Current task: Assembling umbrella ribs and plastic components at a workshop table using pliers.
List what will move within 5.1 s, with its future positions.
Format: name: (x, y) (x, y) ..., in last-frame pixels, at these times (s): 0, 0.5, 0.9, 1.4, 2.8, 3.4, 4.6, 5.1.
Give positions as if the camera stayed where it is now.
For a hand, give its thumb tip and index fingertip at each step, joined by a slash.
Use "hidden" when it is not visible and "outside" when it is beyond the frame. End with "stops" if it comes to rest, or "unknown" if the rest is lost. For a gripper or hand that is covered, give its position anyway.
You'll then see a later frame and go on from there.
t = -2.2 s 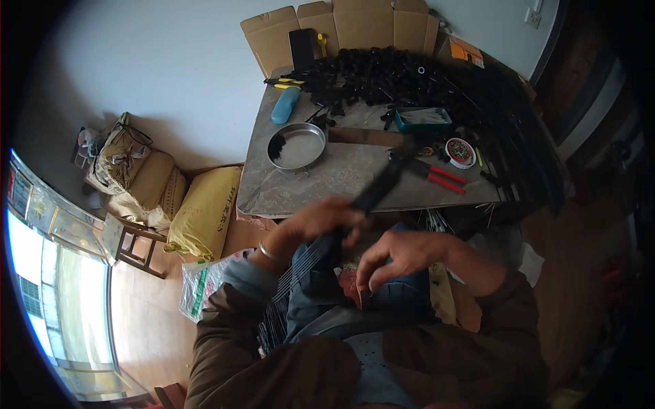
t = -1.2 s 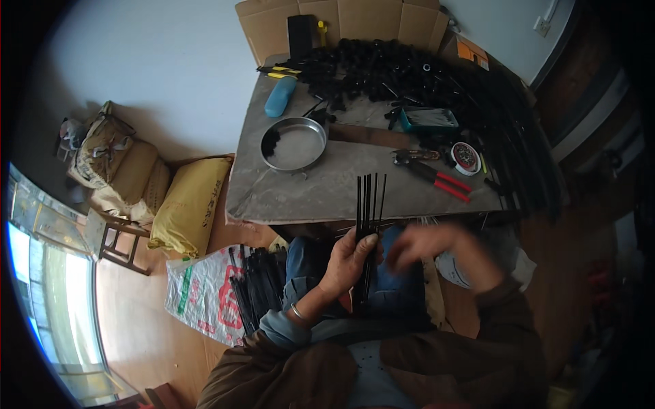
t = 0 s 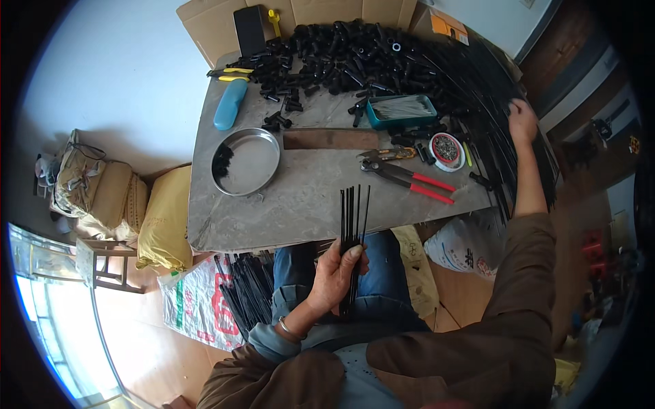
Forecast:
bundle of black umbrella ribs: (351, 245) (355, 250) (361, 253) (352, 296) (354, 308) (351, 312) (368, 265) (369, 269)
thin metal wire: hidden hidden hidden hidden (374, 261) (358, 269) hidden (385, 240)
left hand: (357, 248)/(362, 248) (363, 250)/(368, 252) (369, 258)/(374, 261) (356, 265)/(364, 264) (357, 278)/(368, 259) (309, 237)/(359, 261) (333, 87)/(324, 81) (344, 119)/(352, 110)
right hand: (508, 103)/(509, 99) (398, 106)/(401, 104) (365, 154)/(361, 159) (393, 147)/(386, 145) (364, 301)/(361, 293) (344, 295)/(328, 294) (360, 257)/(347, 257) (363, 261)/(348, 262)

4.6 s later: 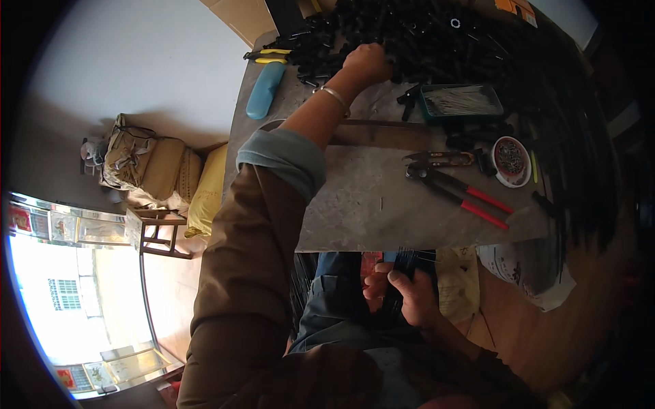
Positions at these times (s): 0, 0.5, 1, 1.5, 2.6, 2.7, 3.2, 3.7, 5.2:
bundle of black umbrella ribs: (401, 281) (401, 287) (391, 305) (354, 333) (359, 337) (358, 336) stops
long black plastic umbrella top cap: hidden hidden (370, 137) (311, 270) (317, 269) (315, 268) (314, 264) (311, 263) (305, 267)
thin metal wire: hidden (424, 257) (398, 272) (365, 289) (373, 294) stops
left hand: (385, 67)/(374, 59) (395, 107)/(406, 96) (394, 161)/(396, 146) (321, 270)/(331, 262) (339, 273)/(344, 265) (338, 271)/(341, 264) (334, 267)/(339, 264) (333, 268)/(339, 263) (334, 276)/(335, 272)
right hand: (393, 271)/(380, 268) (396, 278)/(380, 275) (392, 285)/(381, 277) (353, 308)/(343, 298) (355, 315)/(347, 303) (354, 314)/(347, 302) stops

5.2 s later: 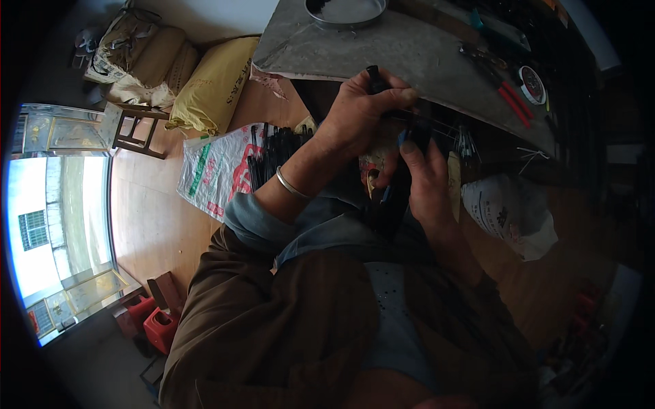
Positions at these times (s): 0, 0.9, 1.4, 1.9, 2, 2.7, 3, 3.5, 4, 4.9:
bundle of black umbrella ribs: (400, 181) (407, 184) (408, 188) (400, 200) (400, 200) (398, 207) (400, 205) (401, 186) (401, 184) (400, 181)
long black plastic umbrella top cap: (376, 79) (389, 85) (371, 101) (370, 112) (372, 112) (376, 118) (377, 120) (388, 60) (415, 84) (418, 85)
thin metal wire: (434, 122) (446, 126) (439, 124) (429, 122) (430, 122) (421, 121) (417, 120) (410, 119) (430, 120) (435, 119)
left hand: (407, 91)/(406, 90) (420, 97)/(412, 105) (402, 107)/(400, 110) (401, 128)/(401, 117) (400, 129)/(401, 119) (398, 127)/(400, 122) (405, 127)/(406, 123) (383, 41)/(413, 51) (419, 80)/(427, 79) (419, 82)/(431, 78)
right hand: (409, 142)/(396, 139) (408, 145)/(398, 139) (410, 144)/(400, 142) (394, 152)/(394, 152) (395, 151)/(393, 153) (397, 154)/(387, 159) (399, 149)/(395, 148) (400, 140)/(402, 123) (407, 138)/(402, 137) (408, 134)/(404, 133)

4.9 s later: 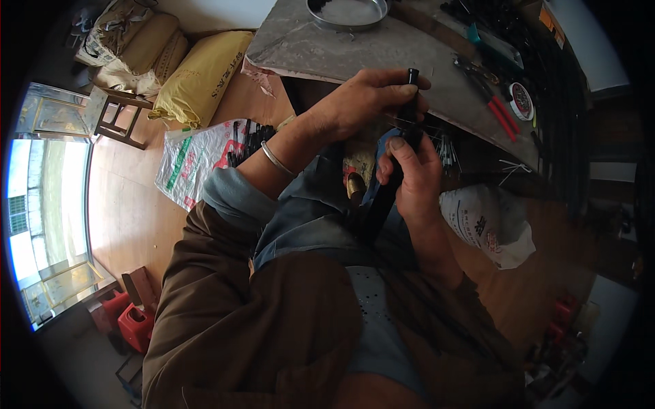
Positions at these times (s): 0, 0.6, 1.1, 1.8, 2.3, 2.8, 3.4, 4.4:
bundle of black umbrella ribs: (387, 186) (388, 186) (388, 187) (388, 188) (388, 193) (386, 205) (393, 211) (387, 140)
long black plastic umbrella top cap: (411, 92) (412, 93) (413, 93) (407, 95) (404, 98) (410, 104) (423, 111) (426, 80)
thin metal wire: (426, 127) (427, 126) (427, 127) (409, 125) (418, 125) (393, 125) hidden hidden
left hand: (414, 89)/(425, 87) (420, 90)/(428, 92) (419, 91)/(429, 99) (409, 85)/(423, 100) (402, 131)/(399, 113) (402, 135)/(406, 121) (410, 143)/(417, 130) (417, 104)/(412, 86)
right hand: (398, 140)/(393, 139) (395, 140)/(393, 139) (397, 141)/(393, 139) (398, 140)/(395, 141) (397, 139)/(392, 133) (394, 148)/(388, 147) (417, 161)/(391, 143) (408, 113)/(407, 105)

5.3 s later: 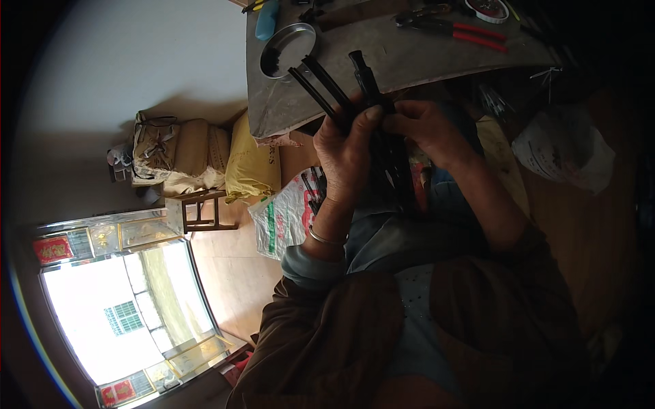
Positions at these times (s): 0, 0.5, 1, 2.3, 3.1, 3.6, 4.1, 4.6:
long black plastic umbrella top cap: (364, 79) (365, 82) (359, 81) (349, 90) (356, 85) (363, 87) (340, 83) (346, 82)
left hand: (374, 111)/(365, 94) (371, 116)/(362, 98) (366, 112)/(362, 98) (354, 115)/(366, 104) (356, 110)/(377, 108) (358, 111)/(388, 107) (344, 101)/(369, 100) (348, 101)/(372, 102)
right hand: (382, 121)/(386, 129) (378, 118)/(381, 129) (371, 126)/(383, 135) (366, 130)/(374, 130) (368, 130)/(364, 110) (376, 137)/(368, 111) (374, 117)/(377, 92) (393, 114)/(394, 113)

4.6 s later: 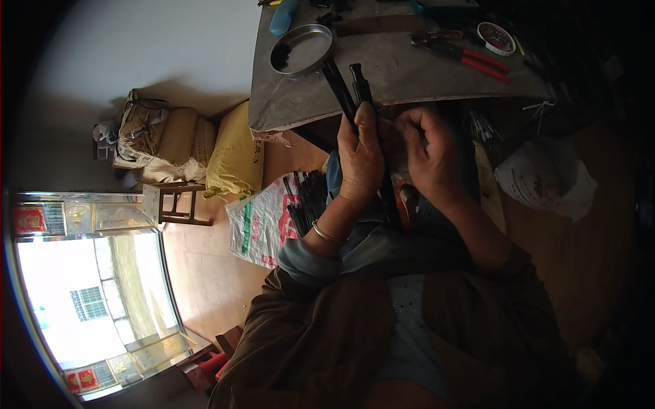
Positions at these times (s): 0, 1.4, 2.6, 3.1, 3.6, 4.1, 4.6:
red-handled pliers: (462, 55) (434, 138) (439, 156) (444, 173) (446, 161) (440, 194) (447, 178)
long black plastic umbrella top cap: (361, 88) (355, 87) (365, 97) (367, 96) (372, 97) (385, 100) (388, 98)
left hand: (362, 105)/(381, 111) (361, 103)/(376, 110) (366, 113)/(389, 129) (365, 111)/(391, 131) (371, 113)/(394, 134) (378, 116)/(409, 144) (377, 111)/(409, 141)
right hand: (401, 125)/(402, 124) (451, 141)/(454, 125) (459, 183)/(453, 175) (466, 170)/(459, 182) (462, 181)/(458, 160) (454, 203)/(428, 214) (452, 197)/(440, 207)

